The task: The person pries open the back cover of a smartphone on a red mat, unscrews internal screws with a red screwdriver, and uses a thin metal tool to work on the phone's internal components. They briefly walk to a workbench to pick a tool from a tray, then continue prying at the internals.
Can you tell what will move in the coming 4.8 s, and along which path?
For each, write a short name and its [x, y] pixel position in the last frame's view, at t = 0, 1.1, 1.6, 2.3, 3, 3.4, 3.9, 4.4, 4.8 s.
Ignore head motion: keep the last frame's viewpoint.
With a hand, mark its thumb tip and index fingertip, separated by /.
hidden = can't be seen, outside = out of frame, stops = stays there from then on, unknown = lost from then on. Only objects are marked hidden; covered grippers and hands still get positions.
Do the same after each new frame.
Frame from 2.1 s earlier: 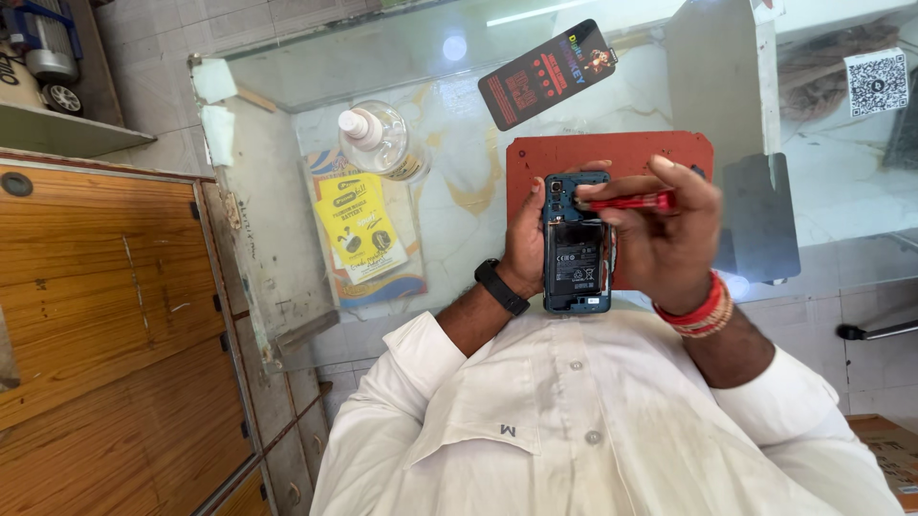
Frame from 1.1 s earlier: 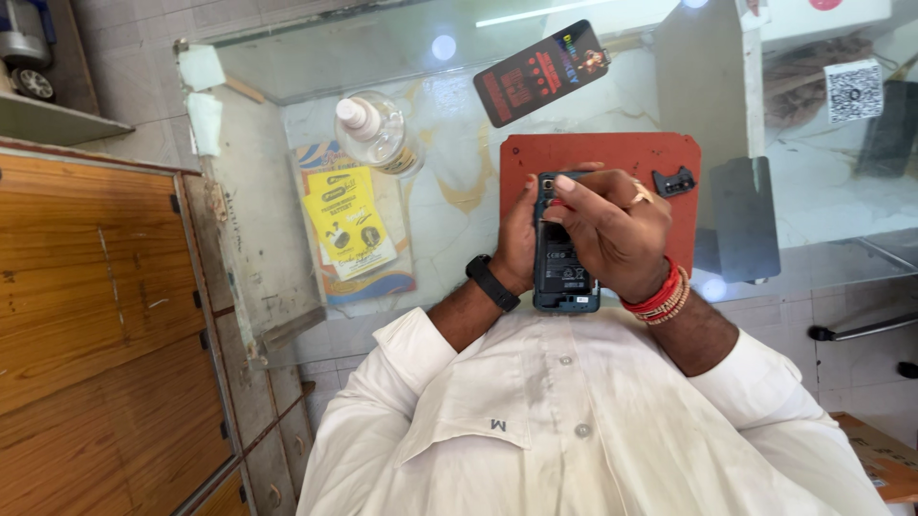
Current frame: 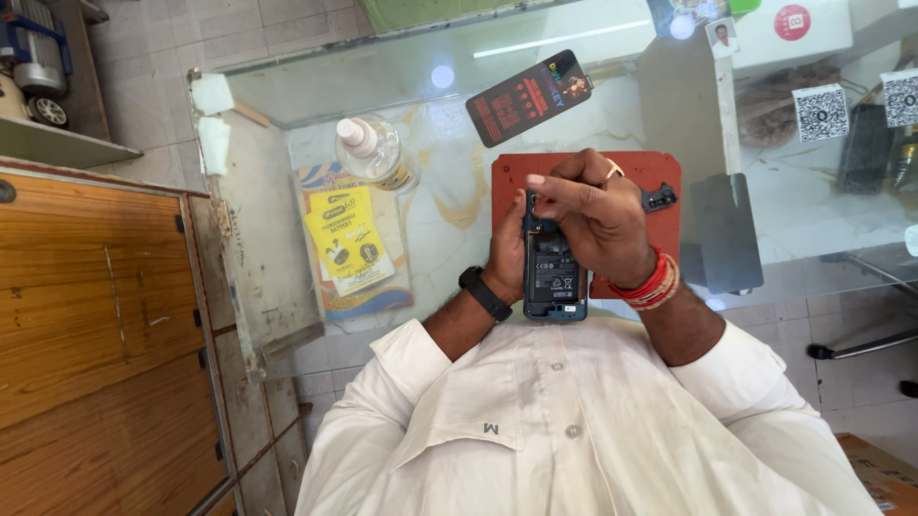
opened smartphone body with battery: [554, 262] [566, 229] [566, 217] [564, 218] [553, 219] [547, 222] [551, 234] [555, 224] [556, 227]
blue phone midframe: [541, 232] [562, 196] [561, 187] [567, 194] [554, 197] [560, 206] [578, 217] [563, 209] [560, 212]
red screwdriver: [542, 205] [558, 176] [569, 155] [639, 157] [597, 242] [604, 243] [625, 250] [608, 256] [606, 249]
left hand: [516, 186]/[570, 189] [532, 151]/[580, 154] [534, 140]/[583, 131] [528, 148]/[590, 139] [505, 158]/[571, 138] [491, 160]/[563, 142] [517, 169]/[572, 163] [497, 161]/[567, 143] [513, 163]/[560, 142]
right hand: [545, 203]/[535, 173] [554, 176]/[561, 138] [570, 159]/[572, 115] [626, 173]/[659, 124] [585, 227]/[595, 221] [589, 226]/[599, 221] [607, 234]/[615, 230] [591, 233]/[603, 227] [585, 233]/[599, 222]

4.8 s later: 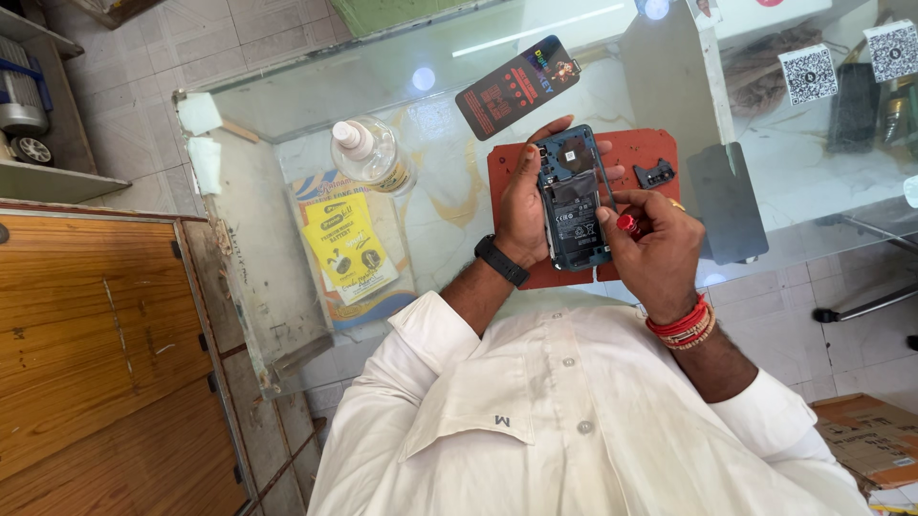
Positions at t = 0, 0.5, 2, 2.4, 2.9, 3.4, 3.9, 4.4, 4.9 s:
opened smartphone body with battery: [572, 205] [569, 205] [564, 199] [559, 200] [553, 201] [556, 196] [574, 189] [660, 156] [592, 187]
blue phone midframe: [577, 189] [571, 176] [556, 176] [555, 181] [590, 193] [682, 184] [685, 190] [710, 195] [713, 183]
red screwdriver: [627, 222] [576, 229] [610, 205] [604, 211] [620, 218] [700, 211] [696, 215] [705, 216] [714, 210]
left hand: [525, 143]/[569, 119] [530, 147]/[577, 124] [511, 143]/[559, 110] [496, 151]/[552, 111] [496, 149]/[553, 121] [513, 144]/[554, 115] [558, 130]/[582, 108] [683, 173]/[670, 122] [592, 127]/[617, 107]
right hand: [604, 208]/[617, 195] [588, 210]/[570, 189] [586, 205]/[608, 193] [595, 205]/[602, 197] [620, 205]/[628, 203] [700, 209]/[705, 208] [699, 204]/[706, 209] [701, 208]/[710, 204] [700, 199]/[714, 194]

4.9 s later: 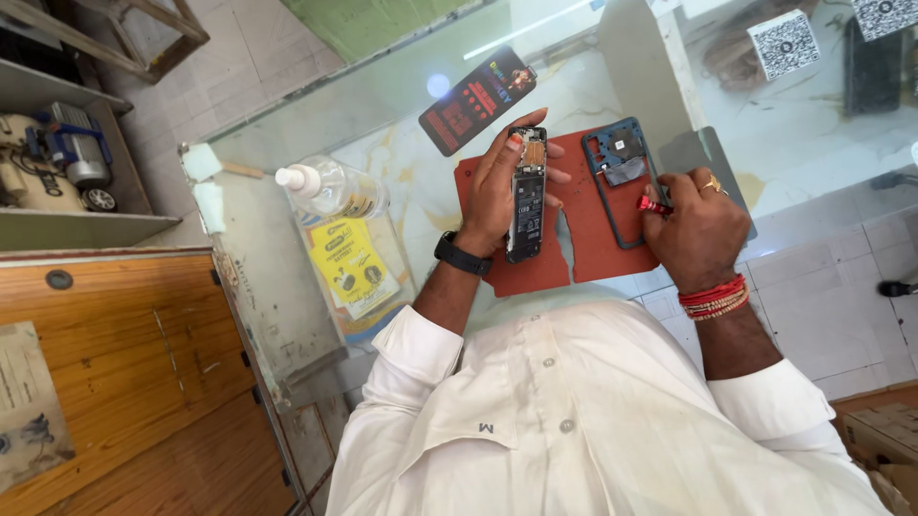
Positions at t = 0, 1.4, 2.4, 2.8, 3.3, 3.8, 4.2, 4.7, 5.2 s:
opened smartphone body with battery: [526, 195] [493, 205] [495, 214] [488, 212] [482, 208] [484, 211] [495, 212] [495, 210] [491, 222]
blue phone midframe: [624, 183] [682, 152] [653, 147] stops
red screwdriver: [651, 205] [713, 163] [508, 203] [594, 159] [669, 150] [650, 162] stops
left hand: [513, 137]/[543, 112] [446, 155]/[498, 126] [456, 165]/[500, 138] [441, 159]/[501, 137] [428, 164]/[508, 154] [435, 160]/[515, 171] [450, 160]/[506, 153] [454, 159]/[508, 153] [464, 165]/[517, 181]
right hand: [648, 192]/[661, 186] [715, 171]/[719, 160] [523, 195]/[510, 185] [599, 170]/[603, 157] [663, 167]/[674, 156] [500, 210]/[495, 205] [485, 206]/[474, 204] [488, 210]/[478, 213] [481, 217]/[469, 215]

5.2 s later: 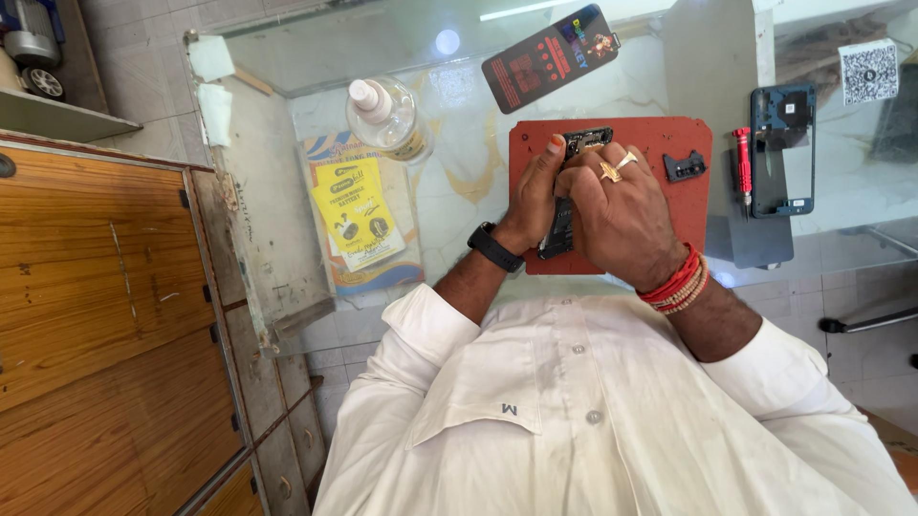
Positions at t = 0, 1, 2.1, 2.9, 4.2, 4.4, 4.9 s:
opened smartphone body with battery: [565, 198] [570, 202] [558, 171] [577, 161] [509, 205] [511, 215] [703, 342]
left hand: [555, 131]/[602, 159] [557, 135]/[585, 185] [510, 142]/[580, 117] [531, 154]/[581, 103] [466, 162]/[545, 163] [464, 174]/[550, 177] [672, 296]/[756, 318]
right hand: [575, 191]/[569, 185] [583, 191]/[577, 195] [551, 255]/[602, 177] [575, 236]/[630, 172] [575, 377]/[575, 363] [573, 416]/[590, 404] [705, 469]/[716, 456]

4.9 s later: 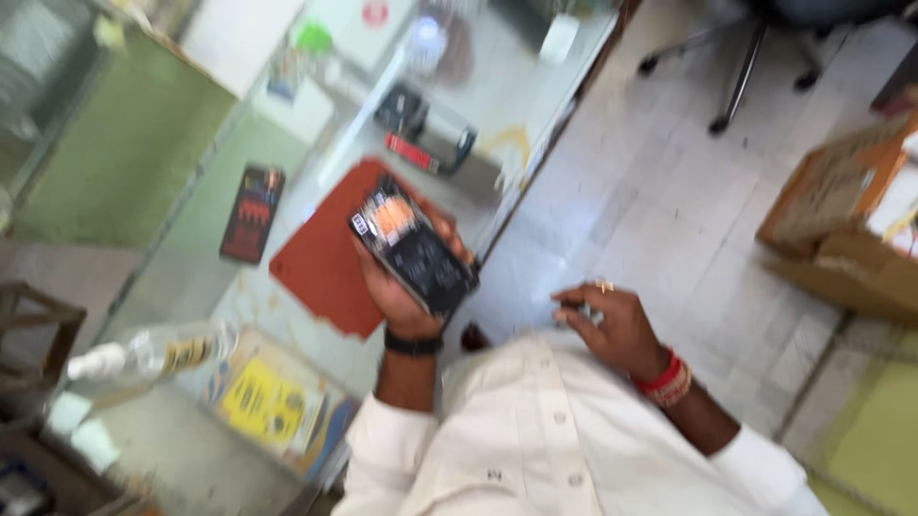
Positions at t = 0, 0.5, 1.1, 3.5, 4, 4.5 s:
opened smartphone body with battery: [412, 247] [707, 72] outside outside outside outside
black office chair: [782, 17] [782, 17] [782, 17] [782, 17] outside outside
left hand: [351, 243]/[420, 203] [650, 56]/[720, 18] outside outside outside outside
right hand: [561, 315]/[560, 299] [816, 138]/[807, 129] outside unknown

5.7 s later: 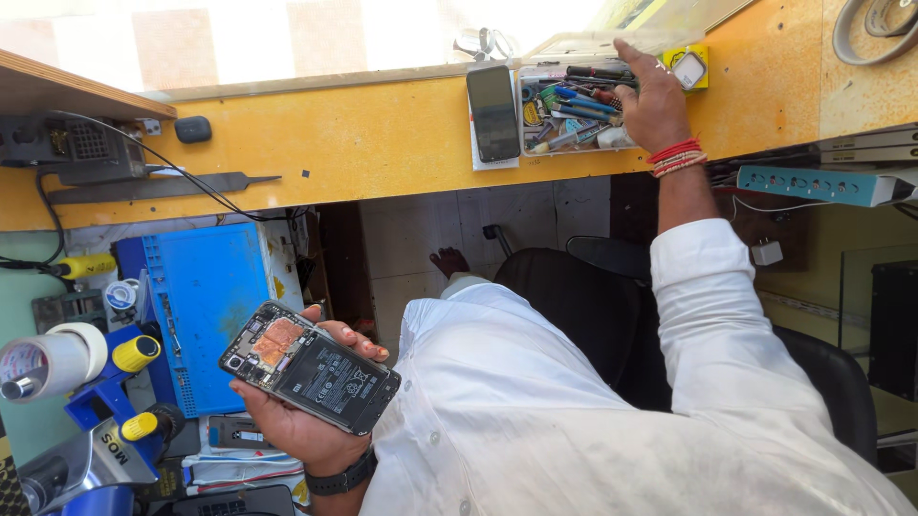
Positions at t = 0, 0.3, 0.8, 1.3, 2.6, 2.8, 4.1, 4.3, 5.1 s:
opened smartphone body with battery: [310, 368] [316, 355] [316, 348] [323, 345] [305, 450] outside outside outside outside
thin metal pry tool: hidden hidden hidden hidden [343, 195] [340, 377] outside outside outside
left hand: [232, 389]/[311, 314] [241, 372]/[318, 302] [243, 364]/[321, 297] [251, 360]/[326, 293] [244, 499]/[291, 382] outside outside outside outside
right hand: [606, 73]/[605, 17] [589, 62]/[588, 40] [577, 111]/[572, 89] [587, 98]/[586, 95] [363, 199]/[345, 204] [349, 369]/[336, 387] outside outside outside

